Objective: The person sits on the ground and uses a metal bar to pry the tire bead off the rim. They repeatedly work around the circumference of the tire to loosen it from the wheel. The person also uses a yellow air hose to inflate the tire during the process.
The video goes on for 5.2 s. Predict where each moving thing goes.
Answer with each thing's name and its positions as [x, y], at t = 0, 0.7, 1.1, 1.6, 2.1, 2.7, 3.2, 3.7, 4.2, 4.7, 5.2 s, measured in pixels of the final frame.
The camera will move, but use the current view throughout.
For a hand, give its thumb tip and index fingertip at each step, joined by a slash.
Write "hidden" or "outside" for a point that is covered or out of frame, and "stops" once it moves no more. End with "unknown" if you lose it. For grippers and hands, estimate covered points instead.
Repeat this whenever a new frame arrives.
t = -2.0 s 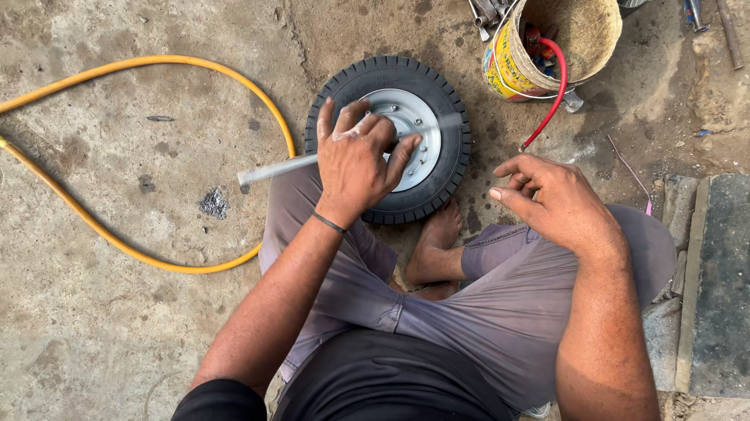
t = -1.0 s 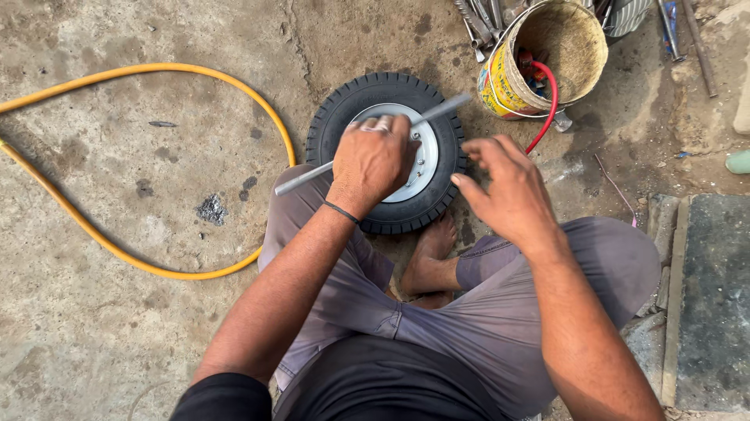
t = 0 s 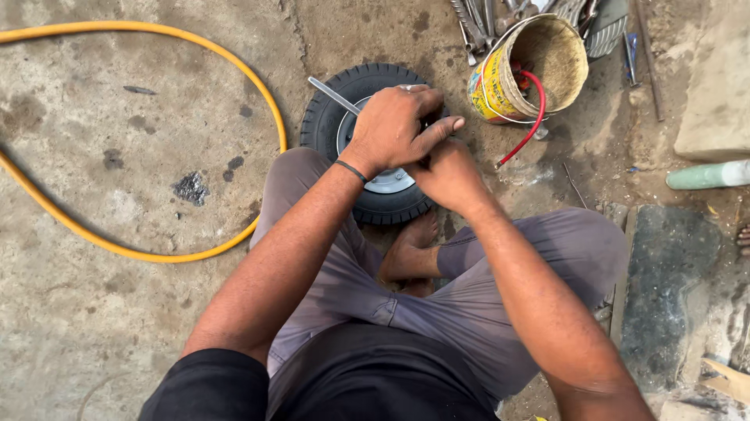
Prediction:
metal T-handle socket wrench: [393, 138] [477, 103] [494, 94] [477, 93] [480, 120] [444, 63] [437, 80] [424, 94] [483, 58] [461, 67] [443, 68]
left hand: [462, 122]/[432, 114] [320, 137]/[312, 136] [319, 137]/[312, 138] [321, 139]/[315, 139] [498, 114]/[495, 47] [461, 73]/[452, 59] [458, 77]/[450, 49] [458, 85]/[456, 72] [465, 67]/[475, 41] [472, 49]/outside [483, 79]/[484, 60]
right hand: [405, 163]/[414, 151] [478, 114]/[478, 111] [485, 103]/[486, 102] [474, 102]/[478, 99] [559, 64]/[523, 78] [529, 58]/[530, 65] [504, 72]/[513, 73] [491, 79]/[504, 81] [487, 83]/[501, 82] [464, 151]/[474, 149] [467, 149]/[484, 150]

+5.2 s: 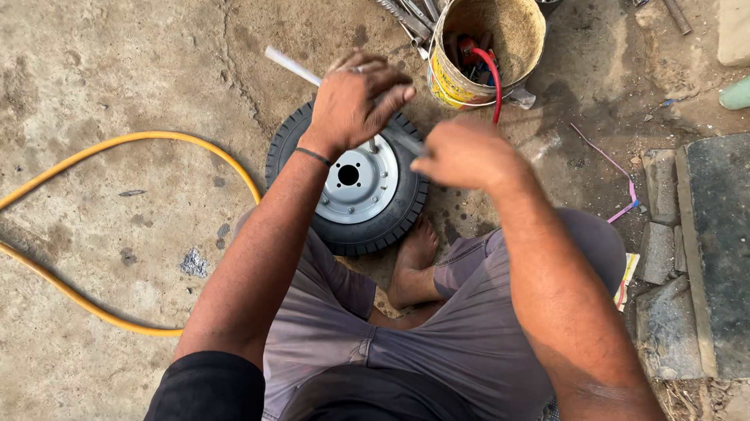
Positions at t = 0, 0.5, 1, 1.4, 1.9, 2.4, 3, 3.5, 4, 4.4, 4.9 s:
metal T-handle socket wrench: [357, 105] [363, 111] [377, 124] [374, 119] [375, 119] [373, 141] [380, 127] [388, 128] [379, 123] [392, 112] [398, 116]
left hand: [404, 102]/[402, 81] [390, 98]/[406, 85] [396, 90]/[391, 42] [424, 123]/[432, 102] [419, 118]/[436, 92] [425, 124]/[437, 110] [420, 108]/[434, 90] [421, 113]/[437, 77] [402, 60]/[397, 61] [446, 94]/[451, 76] [451, 70]/[448, 65]
right hand: [408, 178]/[434, 171] [444, 124]/[459, 56] [394, 210]/[422, 191] [433, 129]/[458, 95] [411, 150]/[431, 134] [397, 184]/[409, 181] [415, 153]/[429, 145] [393, 187]/[404, 180] [383, 200]/[397, 190] [460, 110]/[471, 85] [408, 147]/[422, 165]

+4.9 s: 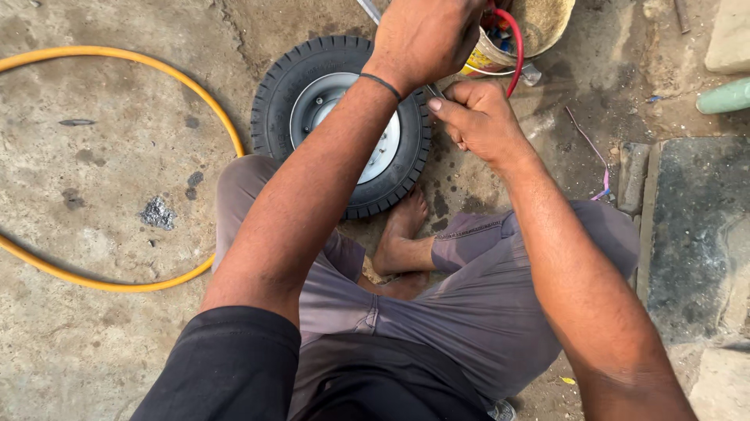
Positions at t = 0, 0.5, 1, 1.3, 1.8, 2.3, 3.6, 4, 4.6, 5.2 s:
metal T-handle socket wrench: [416, 64] [424, 75] [416, 119] [400, 102] [419, 122] [419, 127] [405, 161] [395, 174] [379, 138] [390, 139]
left hand: [480, 19]/[477, 11] [486, 15]/[481, 3] [259, 131]/[259, 125] [272, 149]/[265, 142] [274, 139]/[269, 139] [275, 137]/[271, 135] [488, 104]/[486, 109] [474, 251]/[492, 230] [400, 114]/[379, 90] [418, 119]/[435, 59]
right hand: [427, 102]/[438, 123] [396, 113]/[390, 134] [410, 115]/[402, 96] [380, 89]/[397, 80] [419, 131]/[406, 124] [414, 145]/[432, 139] [365, 300]/[371, 283] [352, 115]/[319, 50] [341, 247]/[360, 229] [339, 251]/[353, 246]

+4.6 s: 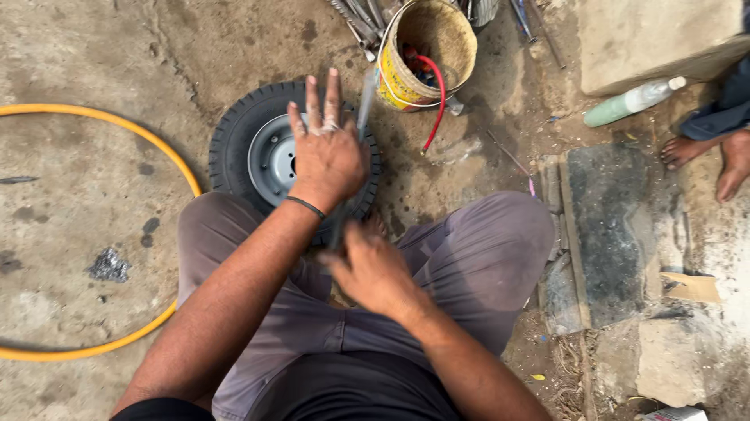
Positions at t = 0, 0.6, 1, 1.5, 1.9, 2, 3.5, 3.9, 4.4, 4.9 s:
metal T-handle socket wrench: [354, 164] [364, 163] [356, 190] [347, 187] [360, 182] [359, 180] [360, 176] [387, 185] [345, 180] [290, 132]
left hand: [369, 146]/[349, 130] [384, 149]/[392, 102] [397, 164]/[403, 130] [403, 210]/[416, 170] [377, 140]/[395, 93] [372, 135]/[383, 81] [433, 175]/[421, 165] [441, 176]/[434, 166] [269, 168]/[268, 158] [253, 196]/[249, 194]
right hand: [331, 257]/[346, 240] [329, 261]/[340, 257] [371, 253]/[387, 252] [416, 210]/[424, 199] [364, 248]/[372, 244] [360, 250]/[365, 240] [380, 236]/[389, 246] [381, 237]/[380, 259] [373, 222]/[386, 246] [324, 168]/[350, 185]

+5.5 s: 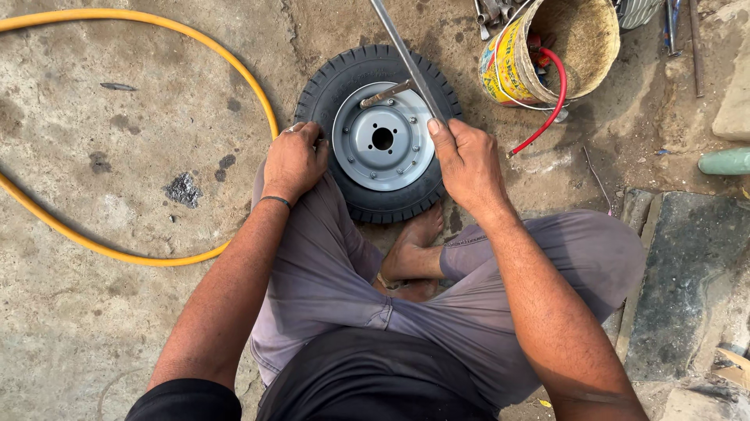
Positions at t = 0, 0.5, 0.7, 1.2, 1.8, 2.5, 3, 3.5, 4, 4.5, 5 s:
metal T-handle socket wrench: [412, 76] [405, 71] [397, 61] [387, 49] [383, 50] [401, 66] [371, 59] [398, 46] [391, 52] [392, 50] [368, 78]
left hand: [321, 141]/[315, 139] [406, 80]/[415, 51] [415, 70]/[428, 70] [390, 38]/[399, 38] [396, 47]/[399, 27] [413, 71]/[426, 15] [385, 43]/[356, 8] [424, 59]/[440, 46] [423, 70]/[434, 40] [415, 43]/[408, 20] [425, 25]/[408, 8]
right hand: [433, 121]/[443, 145] [439, 128]/[435, 125] [540, 88]/[529, 95] [513, 101]/[513, 115] [493, 121]/[499, 127] [472, 143]/[479, 145] [473, 141]/[483, 143] [470, 142]/[478, 144] stops

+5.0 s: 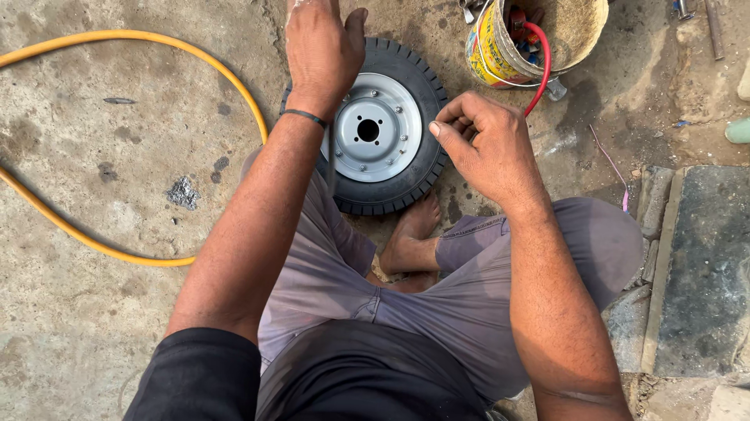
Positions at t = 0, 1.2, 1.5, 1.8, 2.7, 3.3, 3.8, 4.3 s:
metal T-handle socket wrench: [333, 70] [342, 59] [346, 48] [349, 69] [368, 62] [354, 59] [368, 59] [382, 29]
left hand: [381, 12]/outside [380, 28]/outside [387, 45]/[388, 36] [385, 32]/[364, 14] [388, 35]/[387, 9] [396, 50]/[385, 35] [416, 42]/[397, 27] [438, 4]/outside
right hand: [433, 125]/[442, 123] [389, 158]/[405, 154] [403, 142]/[412, 129] [381, 166]/[388, 152] [379, 164]/[411, 159] [411, 132]/[419, 126] unknown

